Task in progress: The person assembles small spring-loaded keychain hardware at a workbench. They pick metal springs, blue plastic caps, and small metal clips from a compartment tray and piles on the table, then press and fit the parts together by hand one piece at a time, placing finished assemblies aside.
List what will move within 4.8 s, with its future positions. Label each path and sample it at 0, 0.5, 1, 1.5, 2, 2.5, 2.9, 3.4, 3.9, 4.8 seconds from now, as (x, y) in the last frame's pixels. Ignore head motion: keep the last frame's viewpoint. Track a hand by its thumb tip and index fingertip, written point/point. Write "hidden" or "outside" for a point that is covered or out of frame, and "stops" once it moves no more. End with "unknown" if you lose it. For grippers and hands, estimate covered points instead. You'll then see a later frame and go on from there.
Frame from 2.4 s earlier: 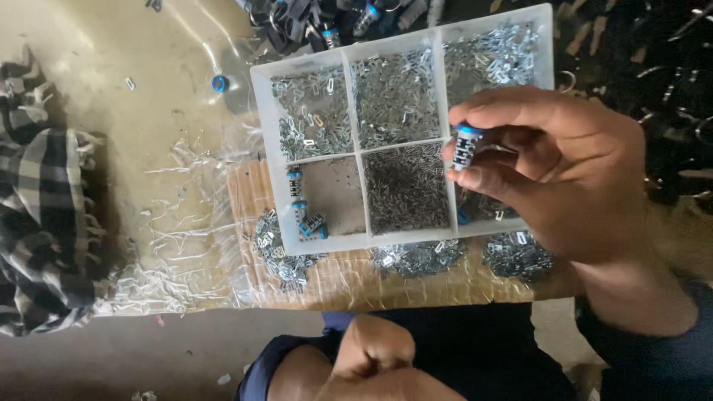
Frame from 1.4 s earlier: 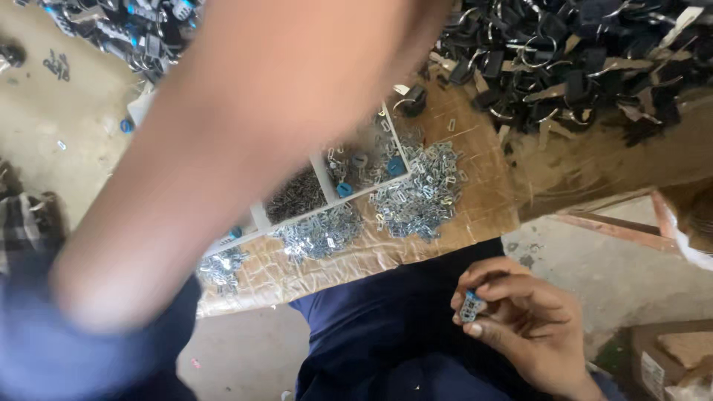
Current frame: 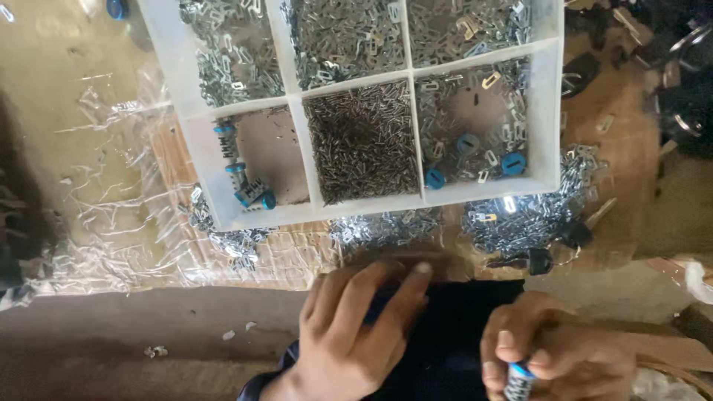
grey lock cylinder with blue cap: (518, 382) (471, 357) (445, 349) (417, 391) (525, 380) (489, 360) (449, 348) (367, 347) (441, 338) (452, 347)
left hand: (415, 303)/(424, 270) (407, 300)/(421, 261) (427, 366)/(419, 360) (421, 379)/(420, 359) (474, 314)/(470, 291) (373, 293)/(368, 285) (433, 362)/(430, 366) (309, 290)/(265, 249) (363, 306)/(354, 305) (391, 307)/(390, 302)
right hand: (543, 398)/(535, 355) (473, 380)/(486, 337) (448, 370)/(453, 332) outside/(422, 394) (517, 400)/(533, 368) (480, 385)/(500, 338) (456, 378)/(465, 340) (375, 374)/(370, 324) (440, 366)/(451, 312) (455, 374)/(459, 325)

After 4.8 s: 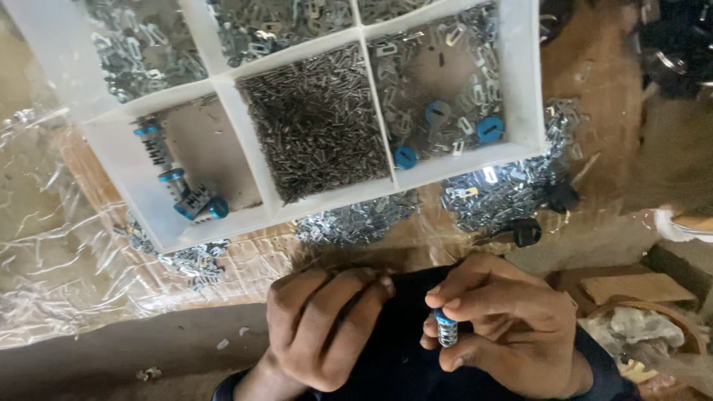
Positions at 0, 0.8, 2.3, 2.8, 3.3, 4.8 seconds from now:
grey lock cylinder with blue cap: (447, 326) (436, 328) (348, 338) (360, 345) (365, 357) (381, 361)
left hand: (378, 294)/(376, 290) (362, 298)/(357, 290) (335, 362)/(323, 370) (278, 286)/(219, 253) (270, 288)/(220, 253) (370, 398)/(360, 378)
right hand: (453, 353)/(451, 302) (436, 354)/(444, 303) (371, 355)/(361, 317) (368, 377)/(360, 323) (373, 380)/(360, 333) (411, 370)/(390, 330)

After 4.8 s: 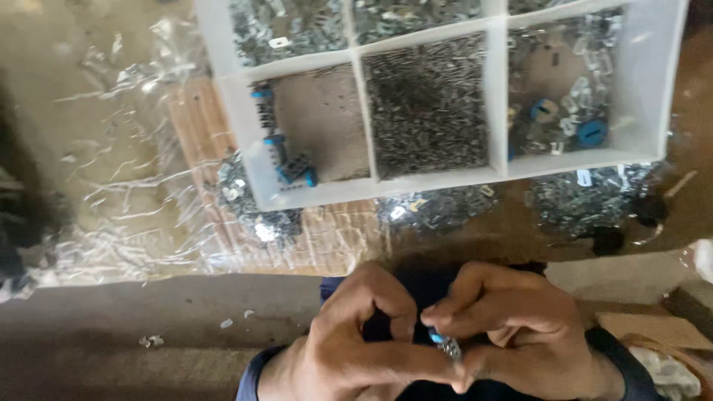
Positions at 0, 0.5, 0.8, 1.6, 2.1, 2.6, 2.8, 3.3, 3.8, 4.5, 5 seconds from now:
grey lock cylinder with blue cap: (447, 344) (467, 326) (465, 321) (685, 321) (562, 308) (470, 320) (480, 340) hidden hidden hidden hidden
pair of black-headed keys on a ring: (627, 226) (627, 226) (627, 226) (629, 218) (319, 336) (358, 339) (396, 346) hidden hidden hidden hidden
grey lock cylinder with blue cap: (294, 167) (294, 167) (294, 167) (294, 167) (294, 167) (294, 167) (294, 167) (309, 147) (336, 111) (497, 74) (538, 44)
left hand: (443, 375)/(440, 353) (363, 282)/(364, 266) (447, 347)/(437, 347) (590, 278)/(626, 238) (438, 356)/(404, 314) (401, 335)/(370, 327) (473, 319)/(450, 314) (305, 189)/(298, 156) (355, 128)/(347, 86) (444, 94)/(440, 73) (464, 101)/(469, 65)
right hand: (467, 359)/(449, 318) (466, 347)/(470, 294) (474, 347)/(477, 303) (654, 323)/outside (563, 316)/(592, 283) (469, 329)/(477, 300) (494, 346)/(500, 326) (576, 339)/(637, 289) (547, 119)/(531, 5) (554, 64)/(547, 21) (565, 80)/outside

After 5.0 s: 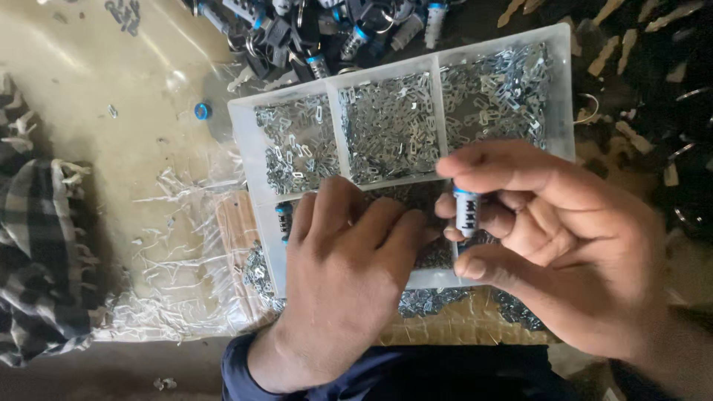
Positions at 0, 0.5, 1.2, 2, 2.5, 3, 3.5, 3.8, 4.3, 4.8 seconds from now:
grey lock cylinder with blue cap: (466, 211) (466, 216) (452, 245) (455, 225) (461, 215) (465, 216) (478, 212) (448, 230) (455, 222) (462, 222)
left hand: (422, 237)/(419, 220) (421, 245)/(418, 230) (416, 254)/(401, 241) (414, 234)/(406, 219) (420, 237)/(417, 221) (430, 236)/(428, 218) (428, 235)/(423, 206) (414, 245)/(404, 230) (421, 240)/(421, 220) (434, 226)/(425, 211)
right hand: (480, 242)/(473, 186) (476, 244)/(480, 195) (467, 262)/(470, 227) (466, 244)/(467, 202) (466, 241)/(469, 190) (471, 237)/(472, 193) (474, 235)/(478, 180) (459, 251)/(456, 206) (463, 244)/(469, 197) (465, 243)/(469, 198)

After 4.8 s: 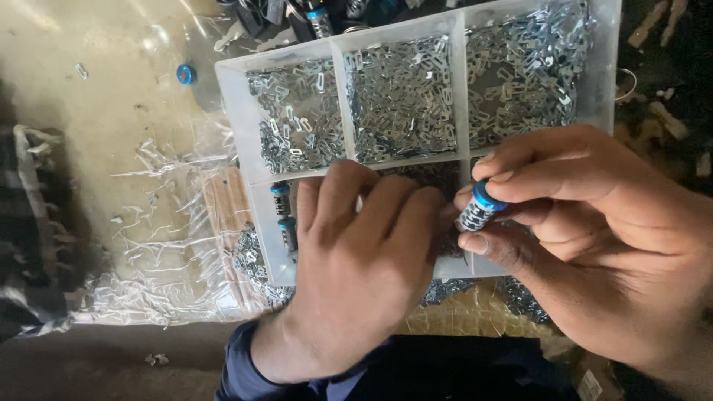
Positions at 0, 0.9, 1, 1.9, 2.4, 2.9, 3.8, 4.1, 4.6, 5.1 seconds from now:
grey lock cylinder with blue cap: (480, 207) (464, 229) (467, 227) (463, 228) (491, 201) (477, 214) (494, 201) (492, 202) (482, 221) (481, 219)
left hand: (448, 211)/(440, 195) (462, 242)/(433, 221) (456, 243)/(431, 222) (446, 259)/(432, 231) (457, 228)/(438, 202) (447, 244)/(439, 227) (450, 212)/(437, 194) (444, 224)/(437, 209) (454, 251)/(444, 228) (444, 266)/(431, 242)
right hand: (484, 231)/(493, 181) (473, 259)/(476, 218) (475, 256)/(479, 214) (467, 264)/(471, 209) (486, 230)/(494, 178) (489, 229)/(494, 184) (490, 219)/(499, 165) (493, 228)/(503, 175) (491, 244)/(498, 199) (500, 239)/(507, 200)

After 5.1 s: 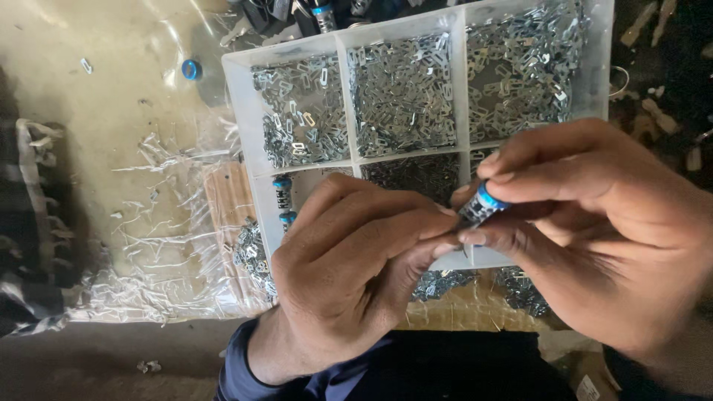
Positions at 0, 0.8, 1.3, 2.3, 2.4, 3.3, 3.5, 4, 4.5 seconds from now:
grey lock cylinder with blue cap: (480, 207) outside (566, 397) (664, 302) (677, 309) outside outside (418, 387) (417, 388)
left hand: (445, 252)/(433, 227) outside (685, 190)/outside (459, 355)/(476, 355) (436, 345)/(450, 340) (326, 330)/(305, 302) (342, 324)/(302, 288) (325, 336)/(312, 340) outside
right hand: (499, 228)/(506, 188) outside outside/(582, 396) (629, 329)/(699, 317) (638, 342)/(705, 325) outside outside/(402, 383) outside/(423, 365) outside/(426, 384)

